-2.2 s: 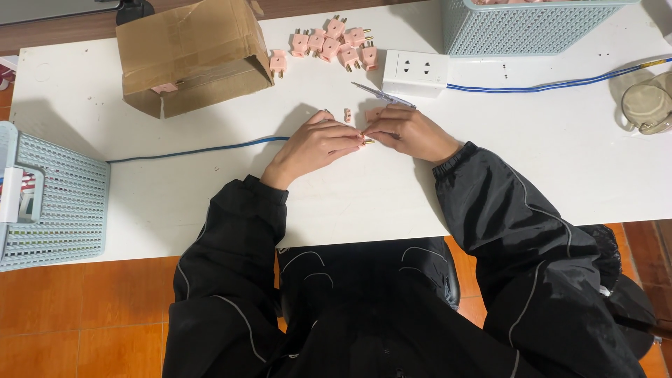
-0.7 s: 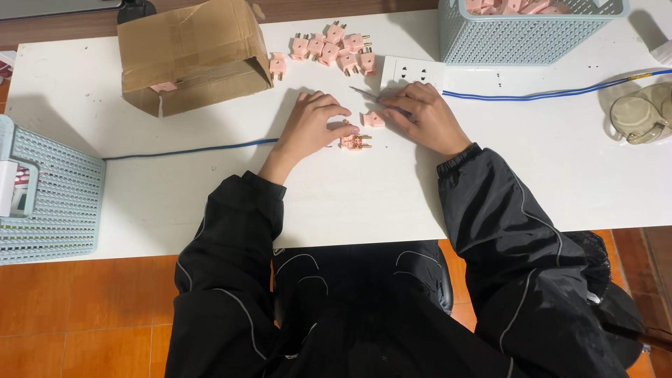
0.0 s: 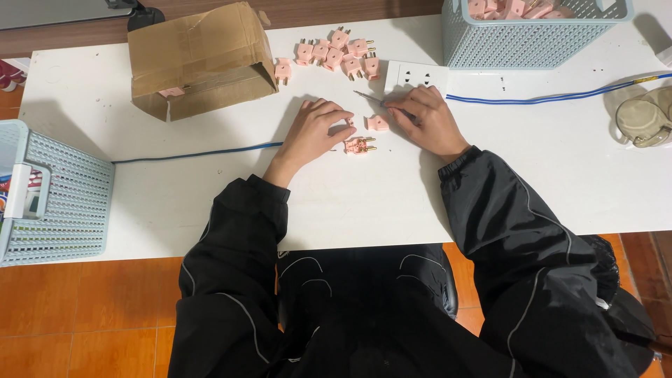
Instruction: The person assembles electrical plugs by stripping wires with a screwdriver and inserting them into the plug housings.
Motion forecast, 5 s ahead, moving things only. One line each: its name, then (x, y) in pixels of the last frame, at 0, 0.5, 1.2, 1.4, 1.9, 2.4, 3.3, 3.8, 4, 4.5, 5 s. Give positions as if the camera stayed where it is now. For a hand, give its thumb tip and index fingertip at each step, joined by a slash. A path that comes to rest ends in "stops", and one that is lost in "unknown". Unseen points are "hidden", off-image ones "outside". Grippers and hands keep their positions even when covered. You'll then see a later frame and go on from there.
small pink cable clamp: (349, 122) (361, 134) hidden hidden hidden hidden hidden hidden hidden hidden hidden
left hand: (353, 131)/(353, 119) (363, 144)/(365, 129) (365, 147)/(368, 133) (365, 147)/(368, 133) (366, 151)/(370, 136) stops

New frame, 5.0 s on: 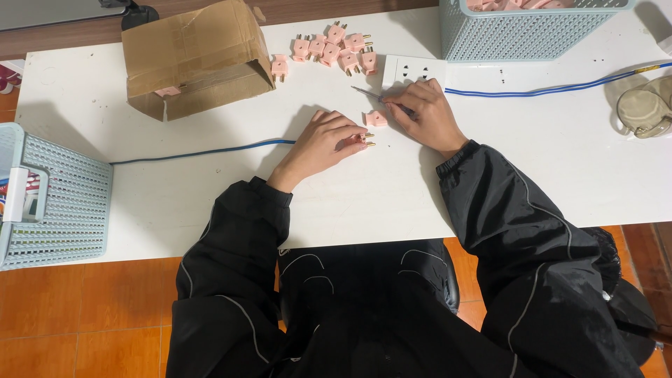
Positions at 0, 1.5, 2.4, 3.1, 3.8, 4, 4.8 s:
clear-handled screwdriver: (381, 100) (381, 100) (381, 100) (381, 102) (385, 90) (387, 85) (394, 83)
right hand: (386, 103)/(387, 102) (389, 107)/(383, 104) (384, 110)/(386, 99) (394, 110)/(403, 102) (398, 97)/(399, 89) (399, 92)/(401, 82) (406, 76)/(408, 48)

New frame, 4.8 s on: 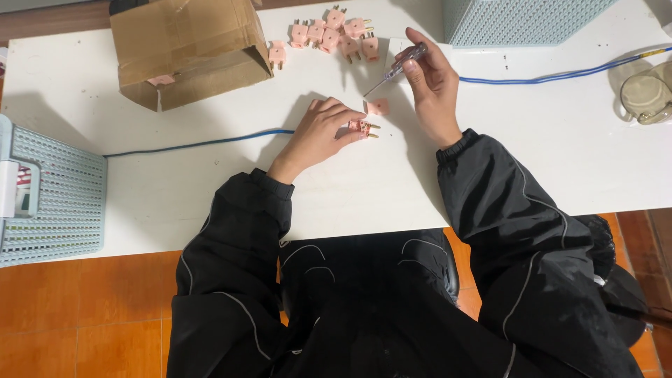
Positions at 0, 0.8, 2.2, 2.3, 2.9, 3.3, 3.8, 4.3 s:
clear-handled screwdriver: (396, 69) (383, 97) (377, 107) (375, 107) (373, 112) (371, 113) stops
left hand: (364, 136)/(362, 123) (363, 136)/(362, 128) (367, 141)/(355, 135) stops
right hand: (408, 61)/(410, 32) (391, 88)/(384, 66) (375, 108)/(373, 85) (371, 110)/(374, 84) (362, 118)/(361, 99) (361, 123)/(358, 100) (367, 114)/(359, 96) (365, 110)/(360, 91)

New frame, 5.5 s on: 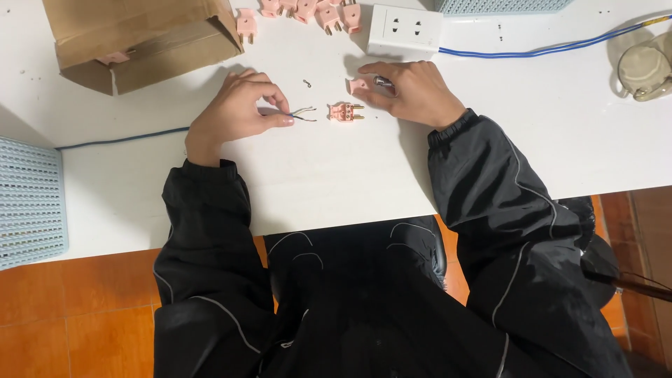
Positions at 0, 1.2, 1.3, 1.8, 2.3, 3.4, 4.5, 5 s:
clear-handled screwdriver: (385, 84) (370, 109) (369, 109) (369, 111) (372, 105) (347, 104) (343, 104) (346, 108)
pink plug base with prongs: (342, 112) (343, 116) (342, 114) (343, 114) (338, 96) (296, 54) (300, 66) (308, 64)
pink plug cover: (357, 86) (342, 112) (342, 112) (343, 112) (338, 94) (293, 56) (297, 67) (306, 64)
left hand: (291, 122)/(284, 119) (333, 129)/(330, 101) (333, 128)/(328, 108) (332, 127)/(327, 112) (337, 101)/(335, 73) (287, 63)/(287, 41) (294, 72)/(290, 48) (301, 75)/(299, 50)
right hand: (359, 97)/(364, 71) (346, 123)/(347, 103) (346, 123)/(347, 103) (348, 125)/(350, 104) (344, 105)/(342, 84) (328, 100)/(321, 90) (325, 103)/(324, 97) (336, 109)/(334, 101)

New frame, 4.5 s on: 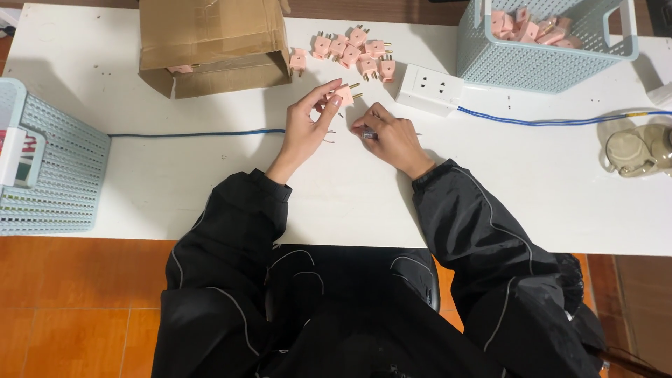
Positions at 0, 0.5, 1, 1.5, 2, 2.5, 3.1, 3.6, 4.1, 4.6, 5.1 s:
clear-handled screwdriver: (372, 135) (374, 140) (383, 128) (390, 116) (392, 112) (355, 116) (360, 111) (388, 122) (387, 119) (398, 112) (413, 89)
pink plug base with prongs: (343, 97) (351, 96) (358, 113) (358, 109) (336, 75) (328, 71) (331, 77) (363, 116) (361, 106) (362, 107) (352, 92)
pink plug cover: (342, 97) (350, 95) (358, 112) (357, 108) (335, 75) (327, 72) (331, 78) (362, 117) (358, 107) (361, 108) (351, 94)
small dark screw: (341, 116) (341, 116) (341, 116) (341, 116) (341, 116) hidden hidden hidden hidden hidden (355, 94)
left hand: (339, 100)/(339, 81) (344, 104)/(346, 84) (359, 118)/(362, 97) (356, 118)/(358, 97) (329, 89)/(333, 69) (318, 83)/(320, 69) (318, 82)/(326, 68) (360, 116)/(370, 108) (356, 110)/(364, 104) (355, 113)/(359, 110) (342, 98)/(347, 96)
right hand: (356, 133)/(355, 127) (365, 139)/(365, 132) (369, 122)/(368, 115) (361, 112)/(363, 97) (375, 97)/(372, 91) (344, 110)/(343, 108) (351, 112)/(353, 111) (376, 112)/(370, 113) (373, 111)/(370, 109) (366, 109)/(383, 96) (407, 88)/(397, 80)

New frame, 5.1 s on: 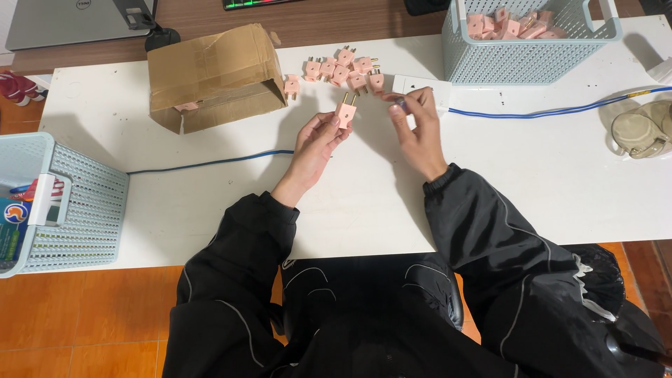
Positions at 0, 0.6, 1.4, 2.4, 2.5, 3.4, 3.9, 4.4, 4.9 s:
clear-handled screwdriver: (401, 104) (401, 104) (390, 109) (379, 131) (379, 131) (375, 132) (369, 134) (374, 135) (375, 133)
left hand: (337, 120)/(341, 117) (327, 117)/(333, 109) (325, 117)/(331, 110) (328, 120)/(332, 112) (328, 120)/(332, 112) (339, 132)/(336, 123) stops
right hand: (394, 104)/(385, 98) (408, 107)/(408, 93) (401, 112)/(396, 102) (378, 134)/(380, 127) (378, 133)/(380, 127) (368, 135)/(373, 128) (367, 138)/(364, 132) (363, 142)/(371, 128) (368, 136)/(372, 128)

